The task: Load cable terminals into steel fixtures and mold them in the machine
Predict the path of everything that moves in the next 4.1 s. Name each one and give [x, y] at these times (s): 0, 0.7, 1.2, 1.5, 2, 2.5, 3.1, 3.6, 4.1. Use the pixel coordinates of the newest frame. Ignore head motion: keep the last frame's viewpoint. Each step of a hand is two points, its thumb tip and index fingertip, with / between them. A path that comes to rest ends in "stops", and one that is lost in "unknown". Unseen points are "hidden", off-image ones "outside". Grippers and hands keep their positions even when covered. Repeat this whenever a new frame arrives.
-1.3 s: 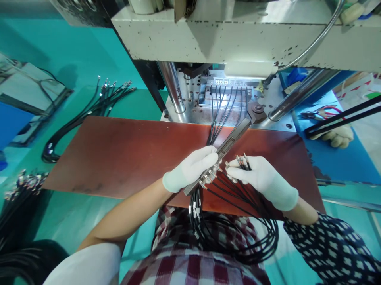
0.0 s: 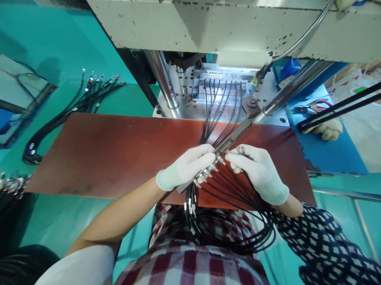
right hand: [227, 154]/[237, 167] [238, 152]/[233, 159] [234, 153]/[235, 165] [233, 154]/[236, 164] [236, 154]/[245, 165] [237, 155]/[247, 165] [247, 161]/[236, 156] [249, 148]/[246, 156] [239, 149]/[246, 164]

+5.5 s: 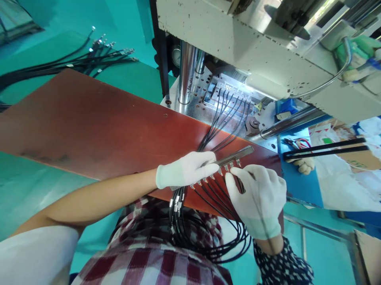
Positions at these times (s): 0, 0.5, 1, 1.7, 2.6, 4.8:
steel fixture bar: [217, 165] [217, 163] [217, 163] [216, 162] [215, 158] [228, 157]
black cable bundle with metal terminals: [229, 212] [224, 209] [217, 209] [208, 207] [199, 238] [247, 184]
left hand: [220, 167]/[205, 170] [220, 164]/[206, 170] [219, 164]/[206, 170] [217, 163]/[206, 169] [217, 160]/[204, 166] [248, 110]/[252, 122]
right hand: [232, 172]/[234, 173] [230, 172]/[231, 171] [224, 171]/[225, 174] [213, 178]/[217, 178] [201, 186]/[203, 185] unknown

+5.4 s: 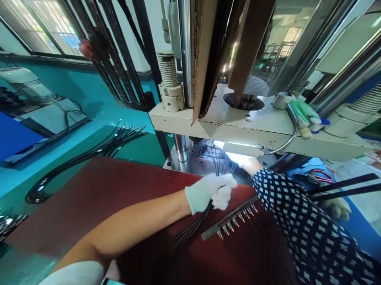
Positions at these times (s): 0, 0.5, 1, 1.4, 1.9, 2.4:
black cable bundle with molded ends: [210, 203] [175, 273] [163, 267] [163, 273] [160, 269] [97, 166]
white plastic molding runner: hidden [214, 177] [213, 184] [221, 195] stops
left hand: [231, 176]/[230, 186] [187, 272]/outside [170, 267]/outside [169, 275]/outside [170, 272]/outside [101, 156]/[102, 156]
right hand: [224, 138]/[226, 146] [210, 181]/[222, 176] [213, 189]/[212, 181] [201, 225]/[193, 223] [202, 225]/[198, 229] [239, 177]/[235, 170]

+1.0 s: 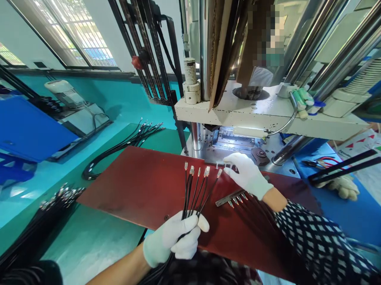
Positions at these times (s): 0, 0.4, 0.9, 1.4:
black cable bundle with molded ends: [189, 215] [189, 219] [187, 218] [135, 148]
left hand: [195, 216]/[205, 229] [194, 222]/[203, 235] [194, 220]/[203, 235] [140, 139]/[139, 140]
right hand: [225, 169]/[224, 164] [217, 185]/[210, 187] [218, 187]/[214, 191] [247, 158]/[244, 154]

